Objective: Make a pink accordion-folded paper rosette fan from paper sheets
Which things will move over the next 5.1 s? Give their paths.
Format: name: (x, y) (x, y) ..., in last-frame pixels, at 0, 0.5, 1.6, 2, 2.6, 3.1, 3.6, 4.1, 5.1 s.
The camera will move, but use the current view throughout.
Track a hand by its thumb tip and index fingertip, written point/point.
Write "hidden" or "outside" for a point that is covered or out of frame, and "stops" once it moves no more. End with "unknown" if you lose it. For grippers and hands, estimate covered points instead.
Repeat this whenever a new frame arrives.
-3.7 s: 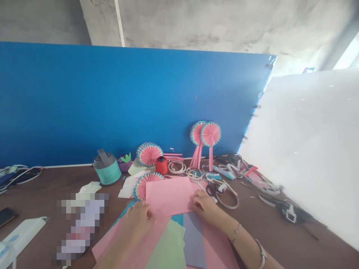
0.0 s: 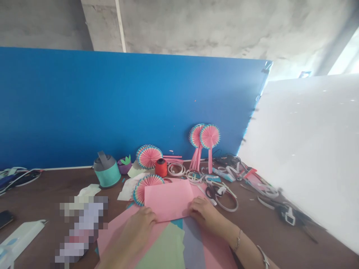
left hand: (151, 220)/(159, 225) (166, 222)/(170, 225) (161, 213)/(164, 221) (161, 219)/(166, 225) (156, 229)/(171, 216) (157, 231)/(173, 216) (157, 231)/(171, 217) (134, 224)/(142, 225) (156, 214)/(159, 216)
right hand: (190, 211)/(190, 216) (182, 216)/(183, 220) (187, 212)/(187, 217) (186, 211)/(187, 218) (189, 211)/(190, 216) (199, 211)/(200, 217) (181, 230)/(174, 226) (189, 221)/(186, 227) (187, 211)/(183, 213)

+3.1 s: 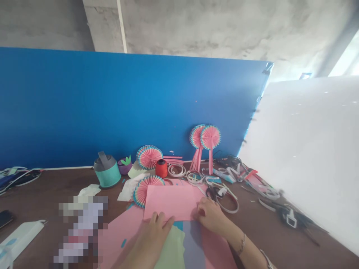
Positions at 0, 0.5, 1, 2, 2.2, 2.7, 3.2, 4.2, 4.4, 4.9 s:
left hand: (157, 233)/(173, 217) (157, 233)/(171, 218) (134, 225)/(142, 226) (156, 215)/(159, 217) (156, 215)/(159, 219) (162, 227)/(173, 219) (152, 227)/(161, 224) (156, 212)/(160, 220) (156, 211)/(160, 218) (157, 210)/(160, 217)
right hand: (199, 213)/(201, 218) (182, 232)/(175, 228) (190, 223)/(187, 228) (188, 212)/(184, 214) (189, 212)/(185, 216) (188, 221)/(184, 221) (193, 221)/(192, 226) (198, 215)/(191, 213) (196, 211)/(190, 211) (191, 207)/(190, 210)

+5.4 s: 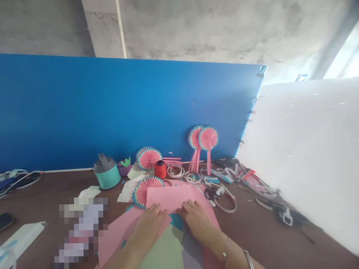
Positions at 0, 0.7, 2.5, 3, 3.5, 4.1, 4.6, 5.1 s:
small pink paper sheet: (170, 200) (171, 199) (156, 180) (155, 180) (149, 177) (154, 179) stops
black-handled scissors: (209, 194) (209, 194) (209, 194) (206, 184) (187, 206) (181, 213) stops
left hand: (158, 219)/(168, 213) (140, 210)/(146, 215) (156, 190)/(158, 191) (155, 189)/(155, 191) (150, 187)/(150, 190) (154, 189)/(153, 192) stops
right hand: (184, 216)/(181, 214) (195, 211)/(193, 214) (217, 188)/(218, 187) (201, 179)/(201, 176) (187, 214)/(185, 210) (181, 225)/(179, 218) stops

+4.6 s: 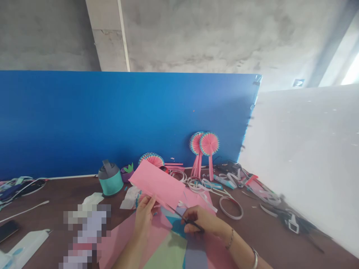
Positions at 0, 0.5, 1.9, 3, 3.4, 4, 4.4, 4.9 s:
small pink paper sheet: (158, 185) (157, 186) (159, 187) (161, 188) stops
left hand: (157, 195)/(157, 199) (157, 195)/(156, 201) (159, 196)/(158, 201) (161, 197)/(161, 202) (162, 197)/(164, 201) stops

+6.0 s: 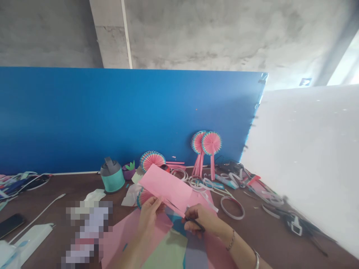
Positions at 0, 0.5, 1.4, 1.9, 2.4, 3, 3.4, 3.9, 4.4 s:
black-handled scissors: (186, 217) (186, 217) (186, 217) (187, 218) (189, 220) (191, 222) stops

